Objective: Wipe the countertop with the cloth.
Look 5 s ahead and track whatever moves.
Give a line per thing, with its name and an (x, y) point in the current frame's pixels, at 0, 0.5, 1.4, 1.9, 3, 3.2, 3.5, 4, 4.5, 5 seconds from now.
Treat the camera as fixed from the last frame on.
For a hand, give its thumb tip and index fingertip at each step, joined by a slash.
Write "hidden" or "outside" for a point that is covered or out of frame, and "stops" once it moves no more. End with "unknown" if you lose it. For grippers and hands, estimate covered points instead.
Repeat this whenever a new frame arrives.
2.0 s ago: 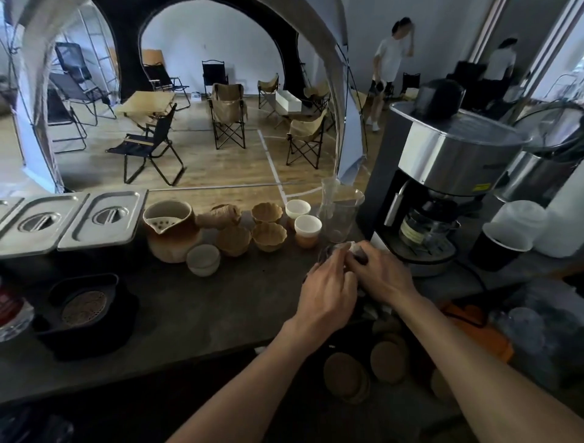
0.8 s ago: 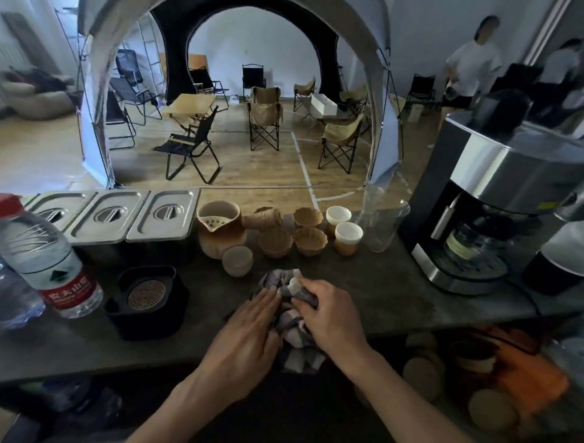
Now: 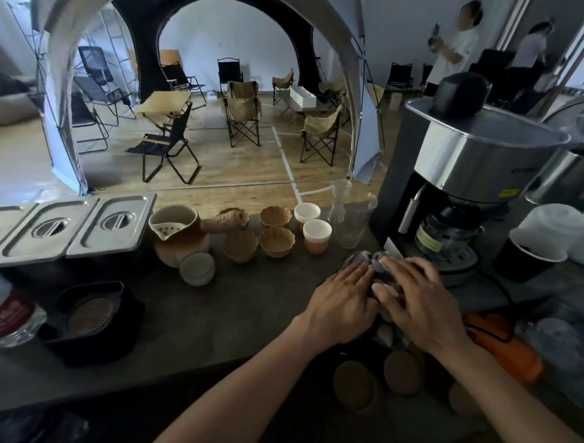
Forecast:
black and white checkered cloth: (378, 289) (268, 326) (376, 301) (293, 321) (352, 304) (392, 293) (356, 303) (217, 336) (176, 385) (369, 290)
left hand: (375, 291)/(373, 261) (254, 332)/(261, 288) (368, 311)/(368, 267) (289, 327)/(292, 285) (342, 296)/(344, 259) (389, 287)/(387, 261) (357, 301)/(357, 270) (198, 340)/(216, 299) (159, 380)/(175, 343) (357, 284)/(365, 253)
right hand: (378, 284)/(384, 259) (274, 317)/(266, 285) (380, 306)/(376, 264) (301, 319)/(298, 286) (357, 290)/(346, 262) (396, 284)/(387, 260) (366, 294)/(358, 275) (222, 323)/(223, 296) (189, 363)/(182, 330) (378, 276)/(367, 260)

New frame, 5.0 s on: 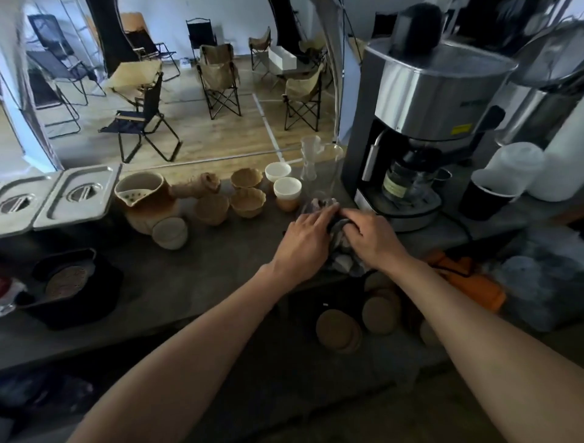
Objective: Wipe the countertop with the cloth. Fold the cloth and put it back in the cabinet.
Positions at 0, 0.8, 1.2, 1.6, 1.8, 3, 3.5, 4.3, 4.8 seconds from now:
black and white checkered cloth: (339, 237) (248, 278) (195, 297) (194, 305) (186, 298) outside hidden hidden outside
left hand: (326, 232)/(333, 203) (234, 281)/(237, 242) (177, 302)/(172, 259) (157, 277)/(166, 271) (148, 268)/(160, 260) unknown
right hand: (346, 223)/(336, 210) (250, 268)/(244, 250) (185, 299)/(197, 254) (203, 275)/(217, 290) (202, 275)/(190, 285) unknown

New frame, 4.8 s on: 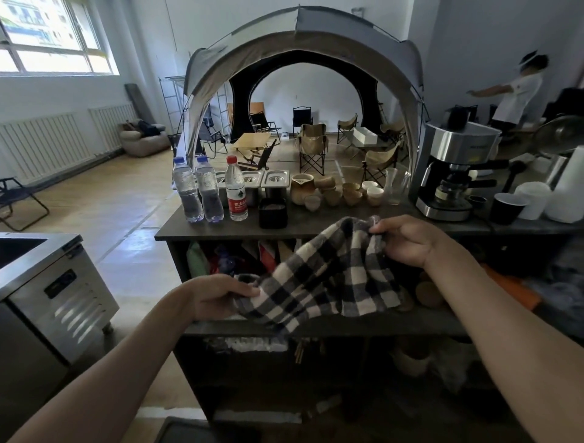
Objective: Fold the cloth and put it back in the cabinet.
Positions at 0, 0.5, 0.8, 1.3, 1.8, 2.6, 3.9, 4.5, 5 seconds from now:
black and white checkered cloth: (328, 276) (328, 304) (307, 286) (404, 303) (379, 265) (237, 286) (332, 185) (305, 197) (302, 210)
left hand: (258, 297)/(265, 290) (245, 294)/(252, 272) (238, 254)/(250, 254) (299, 299)/(298, 267) (356, 287)/(353, 265) (268, 248)/(281, 240) (323, 129)/(332, 121) (301, 152)/(301, 147) (271, 171)/(268, 170)
right hand: (370, 235)/(357, 225) (390, 241)/(369, 234) (380, 276)/(364, 250) (387, 252)/(383, 263) (405, 212)/(394, 218) (317, 284)/(307, 247) (339, 106)/(319, 115) (348, 213)/(343, 192) (334, 177)/(324, 187)

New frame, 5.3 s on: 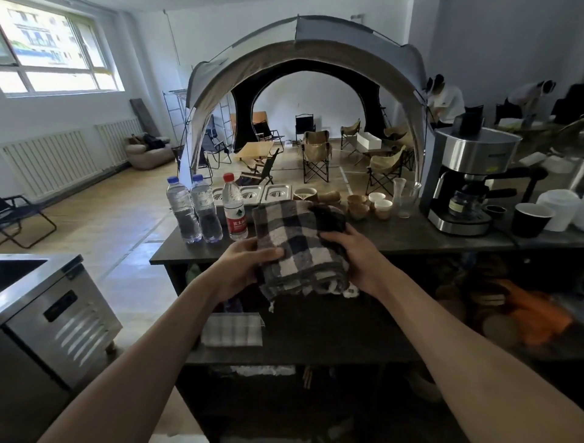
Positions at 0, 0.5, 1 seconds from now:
black and white checkered cloth: (301, 251) (305, 299) (299, 316)
left hand: (281, 249)/(285, 242) (287, 302)/(286, 296) (285, 311)/(279, 310)
right hand: (319, 236)/(320, 221) (315, 291)/(322, 284) (305, 303)/(318, 300)

